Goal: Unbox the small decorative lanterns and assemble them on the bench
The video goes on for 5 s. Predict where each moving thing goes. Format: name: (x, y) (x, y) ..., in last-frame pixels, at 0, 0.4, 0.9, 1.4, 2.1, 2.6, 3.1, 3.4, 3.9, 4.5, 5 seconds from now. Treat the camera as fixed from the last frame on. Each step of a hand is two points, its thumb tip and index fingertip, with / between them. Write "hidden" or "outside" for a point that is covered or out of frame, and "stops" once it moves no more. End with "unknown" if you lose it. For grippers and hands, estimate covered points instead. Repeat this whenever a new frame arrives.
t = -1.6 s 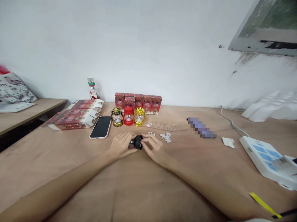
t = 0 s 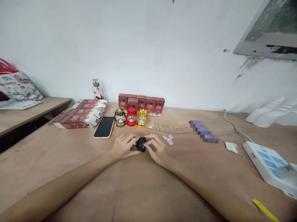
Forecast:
black mini lantern: (139, 144) (140, 143) (144, 142) (146, 142) (130, 123) (118, 122) (115, 123) stops
red printed lantern box: (133, 106) (133, 106) (133, 106) (133, 106) (133, 106) (133, 106) (133, 106) (133, 106) (133, 106) (133, 106) (140, 104)
left hand: (141, 148)/(139, 140) (141, 147)/(139, 139) (141, 145)/(138, 137) (139, 145)/(140, 137) (130, 132)/(138, 131) (124, 131)/(132, 128) (128, 135)/(132, 132) (128, 136)/(131, 133) (127, 136)/(130, 133) (130, 137)/(134, 137) (141, 150)/(143, 139)
right hand: (146, 144)/(145, 148) (146, 144)/(145, 145) (153, 136)/(152, 140) (146, 142)/(143, 138) (148, 140)/(147, 138) (157, 133)/(150, 131) (148, 141)/(146, 134) (146, 130)/(147, 125) (143, 123)/(144, 115) (142, 103)/(138, 97) (137, 105)/(138, 100)

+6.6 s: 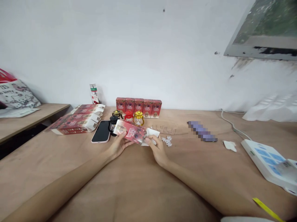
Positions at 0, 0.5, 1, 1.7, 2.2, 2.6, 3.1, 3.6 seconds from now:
red printed lantern box: (130, 132) (131, 125) (84, 68) (130, 106) (130, 109) (135, 122) (136, 125) (122, 114)
left hand: (128, 131)/(129, 130) (131, 129)/(127, 124) (104, 90)/(75, 67) (130, 114)/(133, 98) (129, 114)/(131, 101) (132, 125)/(138, 113) (133, 135)/(136, 122) (125, 124)/(118, 108)

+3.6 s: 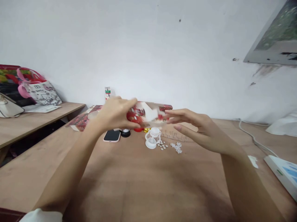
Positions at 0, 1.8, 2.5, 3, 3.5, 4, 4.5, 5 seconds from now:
red printed lantern box: (137, 115) (90, 113) stops
white mini lantern: (153, 138) (152, 140) (150, 142) (160, 125) (156, 122) (160, 127) (153, 136) (141, 137)
thin wire lantern handle: hidden hidden hidden (169, 111) (171, 106) (173, 113) (182, 113) (187, 135)
left hand: (139, 125)/(133, 110) (90, 115)/(89, 109) (119, 101)/(117, 88) (169, 128)/(166, 123) (163, 133)/(159, 121) (166, 137)/(161, 128) (161, 139)/(157, 135) (143, 134)/(144, 137)
right hand: (175, 126)/(164, 114) (154, 143)/(147, 130) (154, 126)/(154, 129) (166, 115)/(162, 118) (181, 104)/(176, 107) (175, 112)/(174, 117) (188, 110)/(187, 112) (192, 138)/(191, 139)

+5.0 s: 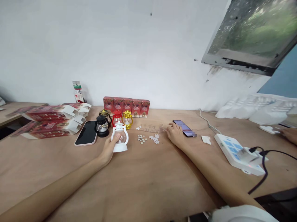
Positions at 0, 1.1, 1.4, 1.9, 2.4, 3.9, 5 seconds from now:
white mini lantern: (120, 137) (122, 141) (122, 140) (122, 140) (122, 140) (122, 142) (129, 136)
left hand: (121, 133)/(123, 136) (124, 134)/(121, 133) (121, 132)/(121, 134) (120, 132)/(122, 133) (120, 132)/(123, 133) (123, 133)/(122, 133) (127, 130)/(129, 131)
right hand: (167, 130)/(166, 131) (129, 146)/(128, 148) (138, 141)/(136, 140) (139, 130)/(139, 131) (134, 142)/(133, 143) (130, 144)/(129, 146) (140, 143)/(137, 140)

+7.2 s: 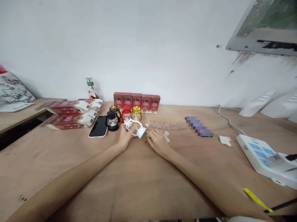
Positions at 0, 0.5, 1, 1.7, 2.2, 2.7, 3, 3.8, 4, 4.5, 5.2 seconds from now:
white mini lantern: (135, 128) (132, 125) (124, 121) stops
red printed lantern box: (155, 104) (155, 104) (155, 104) (155, 104) (155, 104) (155, 104) (154, 104) (186, 92) (192, 92) (194, 101) (165, 104)
left hand: (137, 125)/(130, 123) (135, 129)/(127, 115) (126, 124)/(125, 115) (143, 150)/(149, 139) (145, 151)/(142, 137) (144, 150)/(143, 136) (144, 149)/(143, 137) (151, 122)/(148, 120) (150, 120)/(150, 120) (150, 123)/(153, 126) (147, 122)/(148, 122)
right hand: (149, 136)/(148, 139) (141, 144)/(143, 131) (141, 141)/(145, 130) (144, 138)/(143, 132) (144, 132)/(141, 127) (143, 113)/(143, 102) (157, 103)/(154, 93) (197, 96)/(198, 95) (204, 99)/(200, 101) (205, 108)/(201, 108) (178, 108)/(175, 108)

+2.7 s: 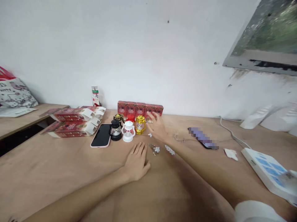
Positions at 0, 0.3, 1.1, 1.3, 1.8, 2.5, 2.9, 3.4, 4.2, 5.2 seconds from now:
red printed lantern box: (158, 112) (158, 113) (190, 103) (196, 104) (197, 112) (170, 114) (162, 119) (134, 141) (137, 141) (128, 131)
left hand: (148, 162)/(147, 147) (148, 161)/(147, 147) (155, 132)/(151, 130) (154, 129)/(154, 129) (155, 132)/(157, 135) (151, 132)/(152, 132) (152, 133)/(152, 129) (136, 144)/(135, 137) (136, 145)/(133, 139) (133, 139)/(129, 132)
right hand: (147, 122)/(147, 111) (160, 112)/(158, 102) (201, 108)/(203, 106) (209, 111)/(204, 112) (210, 120)/(205, 119) (183, 119)/(179, 118) (176, 123)/(172, 120) (158, 144)/(155, 134) (151, 152)/(154, 138) (152, 132)/(151, 135)

